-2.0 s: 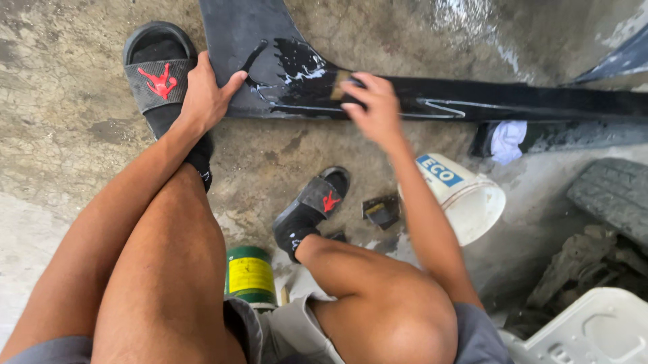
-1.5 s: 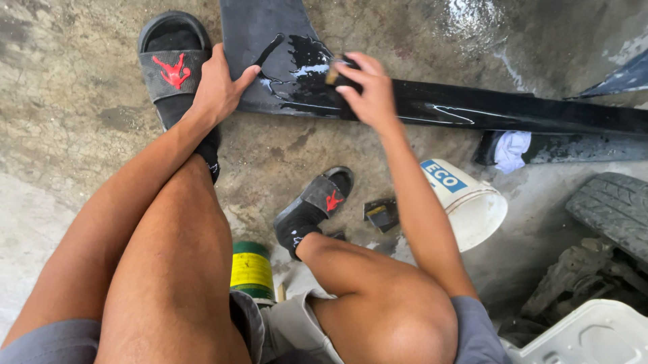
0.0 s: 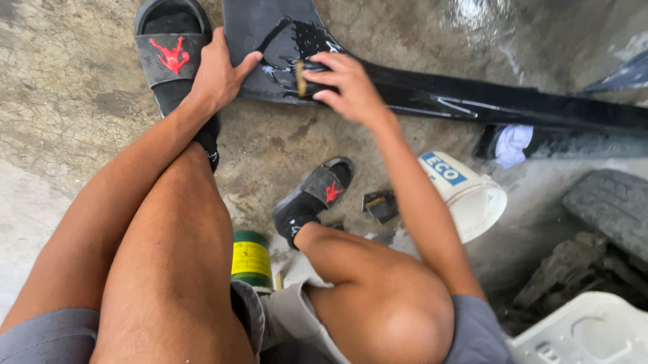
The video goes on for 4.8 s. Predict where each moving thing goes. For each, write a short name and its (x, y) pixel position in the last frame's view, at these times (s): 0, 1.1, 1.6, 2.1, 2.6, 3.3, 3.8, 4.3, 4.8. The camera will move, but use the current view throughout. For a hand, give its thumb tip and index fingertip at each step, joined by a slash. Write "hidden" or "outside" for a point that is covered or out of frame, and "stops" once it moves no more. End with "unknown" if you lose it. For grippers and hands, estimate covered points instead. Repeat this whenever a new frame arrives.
black and yellow sanding block: (310, 79) (427, 90) (453, 96) (361, 81) (384, 87) (359, 77) (459, 93) (363, 80) (300, 83)
right hand: (327, 100)/(318, 76) (419, 106)/(422, 83) (444, 108)/(453, 86) (371, 99)/(374, 65) (385, 104)/(392, 71) (359, 97)/(364, 59) (439, 104)/(458, 73) (366, 100)/(372, 78) (313, 108)/(312, 88)

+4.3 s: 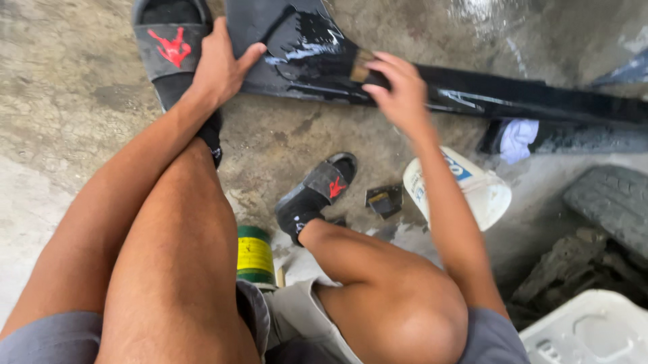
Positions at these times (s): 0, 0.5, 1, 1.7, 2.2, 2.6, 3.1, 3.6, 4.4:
black and yellow sanding block: (368, 71) (303, 73) (361, 102) (302, 103) (397, 115) (335, 104) (482, 214) (472, 196) (448, 155)
right hand: (370, 92)/(376, 69) (316, 100)/(315, 79) (360, 119)/(365, 102) (315, 119)/(315, 109) (388, 125)/(394, 117) (339, 120)/(340, 107) (481, 206)/(498, 205) (432, 179)/(444, 166) (435, 168)/(461, 135)

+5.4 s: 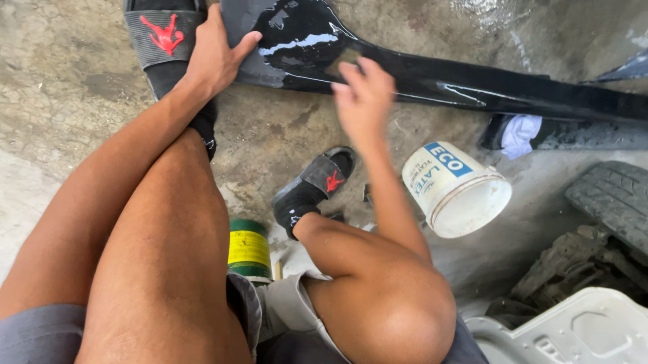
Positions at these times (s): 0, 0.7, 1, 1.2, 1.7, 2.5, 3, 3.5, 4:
black and yellow sanding block: (347, 67) (402, 90) (404, 89) (465, 100) (444, 98) (470, 80) (384, 72) (310, 58) (420, 74)
right hand: (343, 92)/(350, 74) (402, 109)/(401, 88) (409, 109)/(407, 89) (457, 118)/(458, 97) (441, 115)/(439, 95) (460, 92)/(460, 70) (390, 93)/(387, 73) (328, 80)/(323, 58) (418, 88)/(419, 67)

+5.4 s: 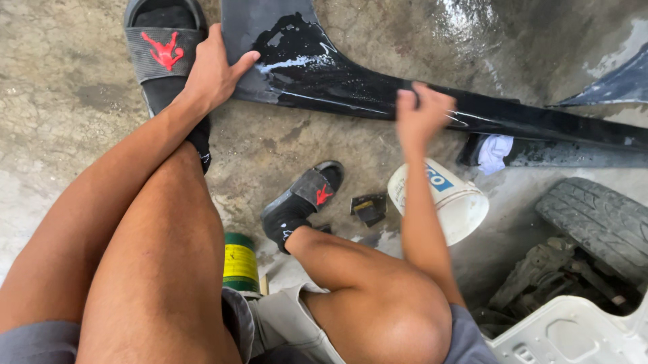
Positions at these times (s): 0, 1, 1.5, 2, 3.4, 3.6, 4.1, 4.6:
black and yellow sanding block: (413, 97) (347, 90) (337, 87) (463, 111) (449, 103) (331, 87) (426, 100) (458, 109)
right hand: (403, 94)/(416, 86) (344, 103)/(355, 87) (332, 100)/(344, 85) (447, 100)/(463, 96) (433, 96)/(447, 89) (325, 101)/(337, 84) (416, 90)/(429, 85) (449, 99)/(463, 95)

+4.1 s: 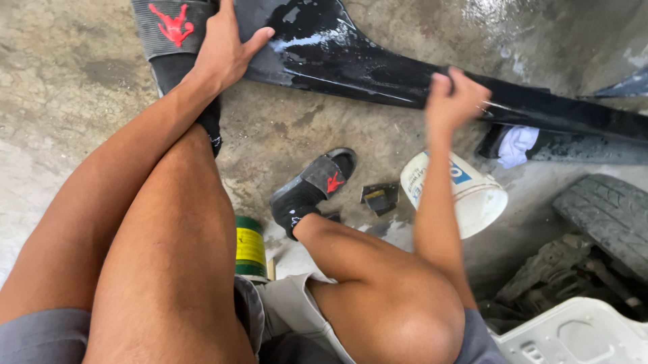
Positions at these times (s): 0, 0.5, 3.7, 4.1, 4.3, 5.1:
black and yellow sanding block: (449, 83) (482, 94) (338, 70) (479, 92) (350, 71) (332, 70)
left hand: (269, 31)/outside (268, 33)/outside (268, 33)/(241, 7) stops
right hand: (439, 71)/(453, 66) (473, 83)/(489, 78) (335, 85)/(348, 67) (464, 81)/(479, 78) (346, 83)/(359, 67) (331, 89)/(346, 69)

